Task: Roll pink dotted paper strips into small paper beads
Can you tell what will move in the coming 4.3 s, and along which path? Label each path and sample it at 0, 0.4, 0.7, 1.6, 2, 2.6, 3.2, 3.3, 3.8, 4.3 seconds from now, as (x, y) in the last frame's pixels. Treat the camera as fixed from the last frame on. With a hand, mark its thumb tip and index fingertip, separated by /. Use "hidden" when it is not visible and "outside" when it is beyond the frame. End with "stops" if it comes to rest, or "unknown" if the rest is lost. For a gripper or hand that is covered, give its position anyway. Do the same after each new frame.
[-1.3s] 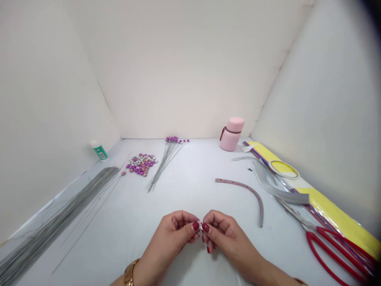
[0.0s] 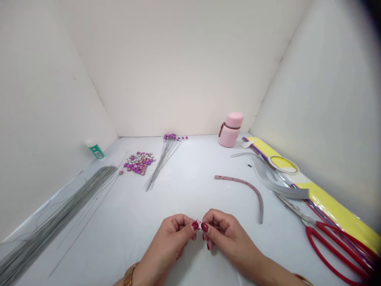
pink dotted paper strip: (199, 226) (199, 225) (197, 223) (197, 224) (197, 224) (197, 227) (189, 230) (189, 230) (197, 228) (198, 228)
right hand: (201, 226)/(204, 234) (203, 219)/(204, 229) (200, 224)/(197, 224) (199, 227)/(202, 233) (198, 227)/(199, 233) (198, 225)/(201, 230) (199, 223)/(203, 232) (200, 224)/(202, 232) (201, 223)/(201, 234) (200, 223)/(201, 235)

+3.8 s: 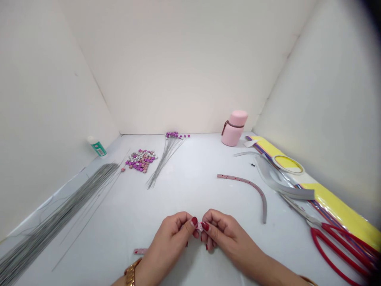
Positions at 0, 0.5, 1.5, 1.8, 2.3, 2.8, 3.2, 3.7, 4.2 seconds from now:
pink dotted paper strip: (199, 226) (200, 227) (197, 215) (195, 212) (198, 215) (201, 228) (204, 233) (204, 237) (204, 237)
left hand: (198, 219)/(199, 235) (199, 221)/(200, 237) (189, 220)/(194, 211) (197, 227)/(205, 223) (200, 219)/(200, 229) (197, 219)/(200, 230) (196, 226)/(204, 227) (199, 218)/(201, 228) (195, 221)/(199, 228)
right hand: (203, 222)/(204, 233) (202, 222)/(203, 234) (207, 219)/(207, 230) (206, 219)/(205, 231) (207, 222)/(203, 223) (203, 223)/(202, 238) (204, 221)/(203, 235) (201, 225)/(199, 234) (201, 223)/(202, 237)

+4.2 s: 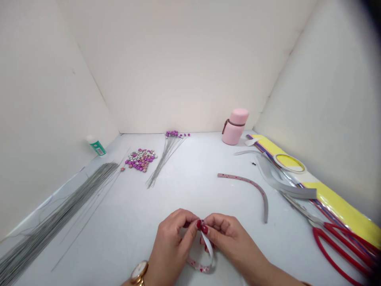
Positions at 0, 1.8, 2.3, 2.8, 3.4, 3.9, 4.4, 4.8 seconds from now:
pink dotted paper strip: (205, 238) (196, 232) (195, 231) (195, 231) (200, 227) (203, 222) (202, 226) (203, 232)
left hand: (195, 221)/(200, 229) (195, 227)/(200, 212) unknown

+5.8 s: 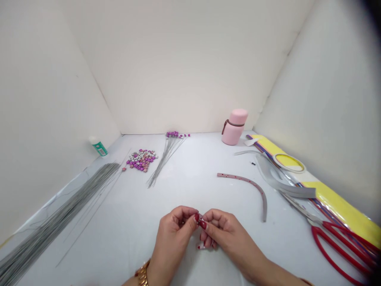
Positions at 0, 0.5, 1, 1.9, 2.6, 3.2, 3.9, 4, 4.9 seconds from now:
pink dotted paper strip: (201, 220) (201, 222) (201, 221) (207, 230) (202, 233) (204, 232) (204, 228) (205, 230) (202, 222)
left hand: (198, 215)/(198, 217) (200, 218)/(202, 218) (197, 216)/(199, 217) (204, 219)/(208, 218) (199, 222)/(206, 220) (201, 220)/(205, 224) (197, 215)/(198, 219) unknown

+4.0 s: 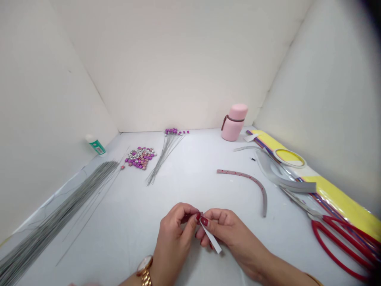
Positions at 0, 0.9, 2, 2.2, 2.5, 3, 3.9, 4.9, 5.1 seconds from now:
pink dotted paper strip: (204, 227) (201, 219) (202, 223) (203, 224) (202, 225) (199, 216) (198, 217) (202, 215) (202, 215)
right hand: (202, 217)/(200, 229) (201, 217)/(199, 226) (203, 212)/(198, 220) (202, 214)/(197, 221) (202, 216)/(197, 221) (201, 215)/(200, 222) (199, 218)/(199, 230) (202, 214)/(200, 223) (201, 214)/(200, 223)

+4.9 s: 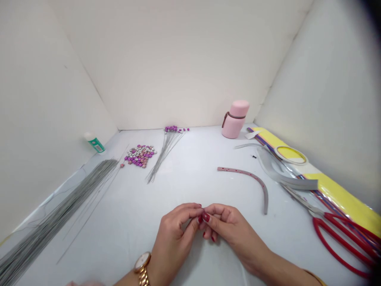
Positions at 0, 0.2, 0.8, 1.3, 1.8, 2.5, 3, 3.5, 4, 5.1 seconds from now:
left hand: (198, 217)/(208, 214) (199, 216)/(204, 213) (201, 211)/(205, 218) (199, 210)/(200, 212) (198, 208)/(199, 212) (202, 213)/(204, 220) (200, 212)/(204, 212) (200, 210)/(205, 211) (201, 212)/(204, 211) (205, 216)/(209, 216)
right hand: (203, 212)/(200, 221) (202, 212)/(200, 221) (202, 213)/(200, 223) (203, 215)/(201, 224) (203, 221)/(197, 223) (203, 214)/(201, 226) (204, 216)/(201, 216) (204, 218)/(202, 218) (205, 211)/(207, 215) (203, 211)/(207, 223)

